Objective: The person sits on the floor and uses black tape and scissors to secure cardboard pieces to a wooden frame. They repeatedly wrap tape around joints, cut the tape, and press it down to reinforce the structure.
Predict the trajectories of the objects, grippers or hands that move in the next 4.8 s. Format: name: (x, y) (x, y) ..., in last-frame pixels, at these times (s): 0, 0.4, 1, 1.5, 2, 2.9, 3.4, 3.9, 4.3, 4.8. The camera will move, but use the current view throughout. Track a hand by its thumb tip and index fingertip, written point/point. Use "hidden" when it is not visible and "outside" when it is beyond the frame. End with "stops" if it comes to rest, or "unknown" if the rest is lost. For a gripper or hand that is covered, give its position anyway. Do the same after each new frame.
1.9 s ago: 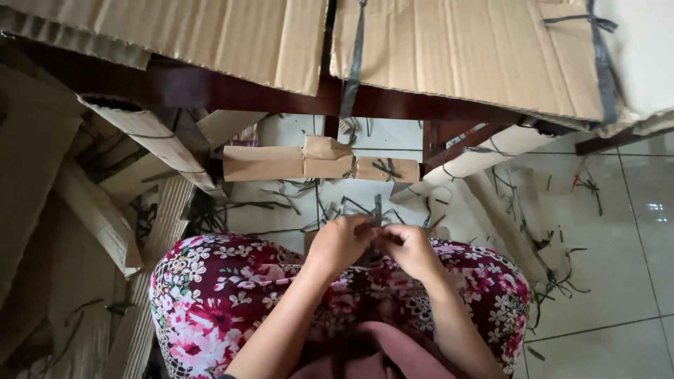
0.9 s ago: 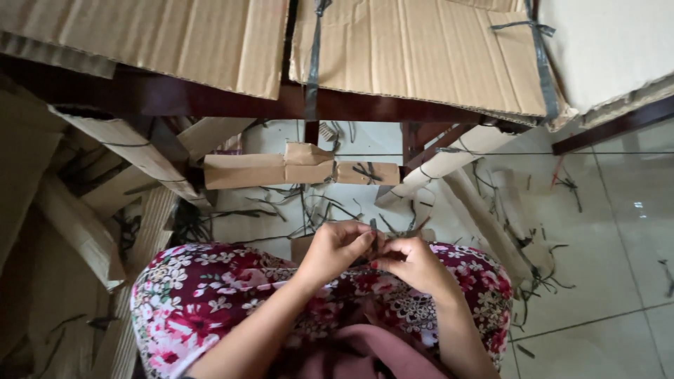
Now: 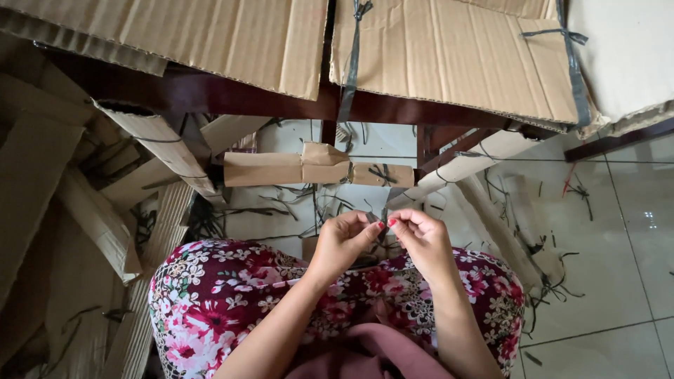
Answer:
black tape strip: (383, 223) (383, 221) (377, 224) (376, 220) (374, 224) (387, 228) (401, 225) (372, 235) (392, 200) (336, 190)
left hand: (380, 228)/(375, 232) (380, 227)/(373, 230) (379, 220)/(377, 216) (376, 218)/(376, 214) (341, 198)/(347, 201) (385, 236)/(386, 226) (386, 241)/(375, 244) (343, 199)/(350, 208) (342, 261)/(325, 244) (333, 217)/(340, 225)
right hand: (392, 221)/(389, 218) (391, 216)/(388, 215) (387, 222)/(384, 221) (381, 221)/(382, 215) (401, 216)/(402, 216) (386, 249)/(389, 204) (424, 217)/(417, 218) (389, 247)/(391, 258) (398, 221)/(395, 219) (325, 203)/(320, 199)

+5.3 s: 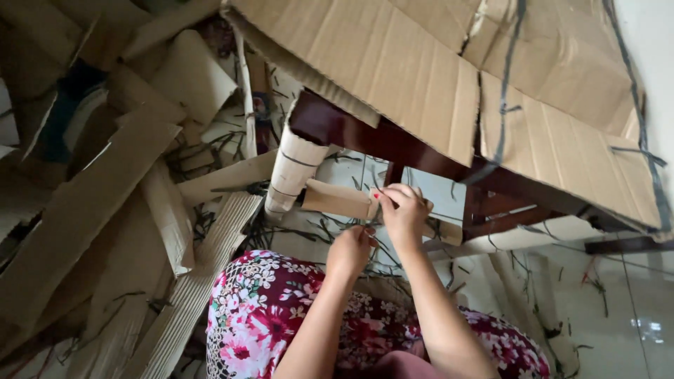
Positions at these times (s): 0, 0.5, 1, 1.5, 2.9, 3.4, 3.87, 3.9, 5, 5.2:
black tape strip: (373, 214) (369, 218) (370, 219) (368, 214) (349, 217) (353, 208) (357, 217) (357, 216) (355, 216) (354, 206)
left hand: (370, 235)/(375, 240) (369, 227)/(370, 226) (367, 229)/(366, 226) (367, 225)/(366, 221) (348, 239)/(350, 237) (348, 247)/(327, 232) (360, 238)/(355, 240) (360, 238)/(356, 238) (337, 234)/(343, 234) (351, 229)/(353, 225)
right hand: (379, 195)/(381, 194) (364, 207)/(376, 201) (367, 207)/(375, 208) (374, 207)/(376, 207) (346, 208)/(345, 195) (337, 223)/(342, 199) (357, 204)/(346, 189) (360, 206)/(348, 190) (361, 203)/(351, 201) (356, 205)/(357, 203)

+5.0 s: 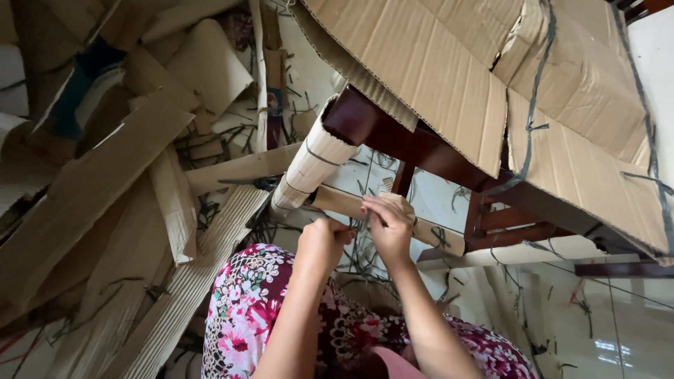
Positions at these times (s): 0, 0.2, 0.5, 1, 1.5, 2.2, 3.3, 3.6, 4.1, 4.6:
black tape strip: (363, 218) (364, 209) (367, 210) (363, 207) (363, 210) (368, 215) (359, 208) (361, 207) (366, 210) (365, 202)
left hand: (345, 234)/(350, 235) (359, 230)/(362, 226) (361, 211)/(369, 207) (361, 221)/(351, 188) (359, 222)/(348, 188) (370, 216)/(367, 217) (357, 232)/(365, 213) (371, 214)/(374, 208) (367, 208)/(368, 205) (372, 206)/(367, 207)
right hand: (370, 206)/(361, 203) (365, 207)/(367, 205) (377, 218)/(373, 218) (362, 203)/(368, 199) (365, 212)/(366, 206) (371, 219)/(362, 214) (367, 198)/(362, 192) (367, 193)/(363, 189) (374, 214)/(379, 214) (370, 200)/(381, 194)

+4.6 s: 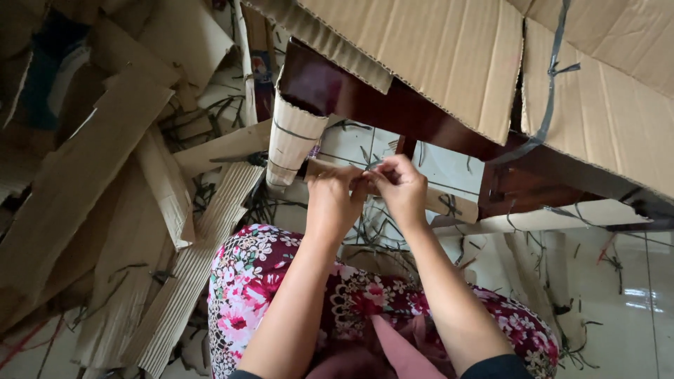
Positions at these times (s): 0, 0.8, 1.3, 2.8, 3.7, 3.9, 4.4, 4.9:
black tape strip: (368, 172) (361, 172) (363, 175) (342, 182) (347, 183) stops
black-handled scissors: hidden hidden hidden (391, 279) (424, 284) (403, 272) (380, 242) (379, 242)
left hand: (369, 179)/(364, 180) (362, 187)/(337, 148) (365, 190)/(362, 185) (419, 343)/(408, 305) (364, 195)/(349, 166) (354, 182)/(360, 175) (351, 185)/(342, 190) (348, 185)/(338, 190)
right hand: (367, 173)/(378, 165) (364, 173)/(359, 171) (365, 175)/(358, 177) (401, 279)/(396, 278) (419, 300)/(412, 284) (406, 296)/(403, 286) (388, 250)/(357, 256) (389, 244)/(377, 275)

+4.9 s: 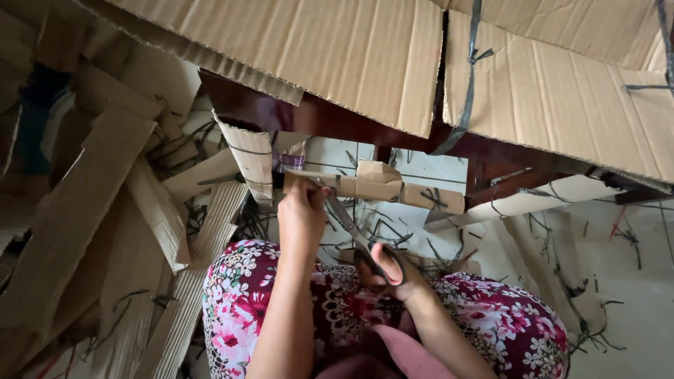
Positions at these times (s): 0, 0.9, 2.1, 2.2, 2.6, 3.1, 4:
dark wooden chair wrapped in cardboard: (482, 99) (482, 99) (482, 99) (482, 99) (502, 89) (490, 89) (390, 18)
black-handled scissors: (361, 240) (429, 247) (445, 257) stops
left hand: (326, 188)/(317, 194) (381, 332)/(383, 324) (421, 243)/(412, 242) (418, 240)/(415, 237) (373, 215)/(324, 191) (353, 217)/(317, 181) (316, 209)/(290, 184)
right hand: (373, 242)/(366, 274) (441, 269)/(442, 265) (478, 269)/(474, 261) (506, 263)/(499, 254) (490, 200)/(505, 194) (486, 217)/(500, 212) (346, 227)/(346, 211)

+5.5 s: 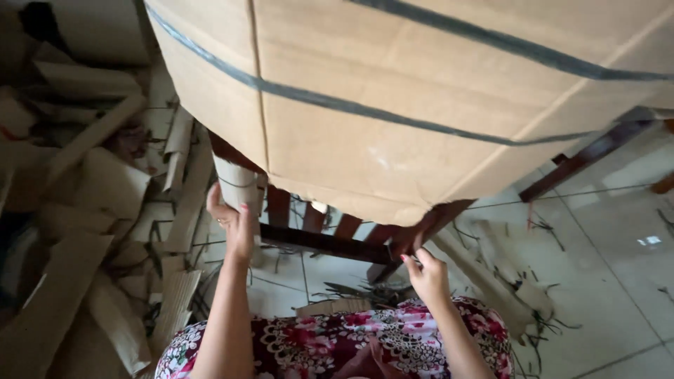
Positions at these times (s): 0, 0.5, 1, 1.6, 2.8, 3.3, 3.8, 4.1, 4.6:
dark wooden chair wrapped in cardboard: (358, 132) (325, 149) (315, 156) stops
black tape strip: hidden hidden hidden hidden hidden hidden (386, 286) (380, 298) (368, 306)
long folded cardboard strip: (479, 276) (479, 276) (493, 282) (481, 252) (386, 259) (349, 261) stops
left hand: (243, 196)/(211, 180) (253, 211)/(228, 203) (393, 324)/(367, 288) (392, 326)/(394, 307) (345, 338)/(343, 317) (349, 291)/(323, 267) (385, 326)/(389, 295) (378, 302)/(380, 300) (371, 299)/(364, 310)
right hand: (404, 259)/(412, 264) (372, 255)/(384, 267) (499, 312)/(498, 303) (522, 318)/(516, 315) (363, 275)/(362, 279) (330, 288)/(319, 284) (402, 295)/(400, 301) (395, 313)/(391, 318) (389, 336)/(383, 326)

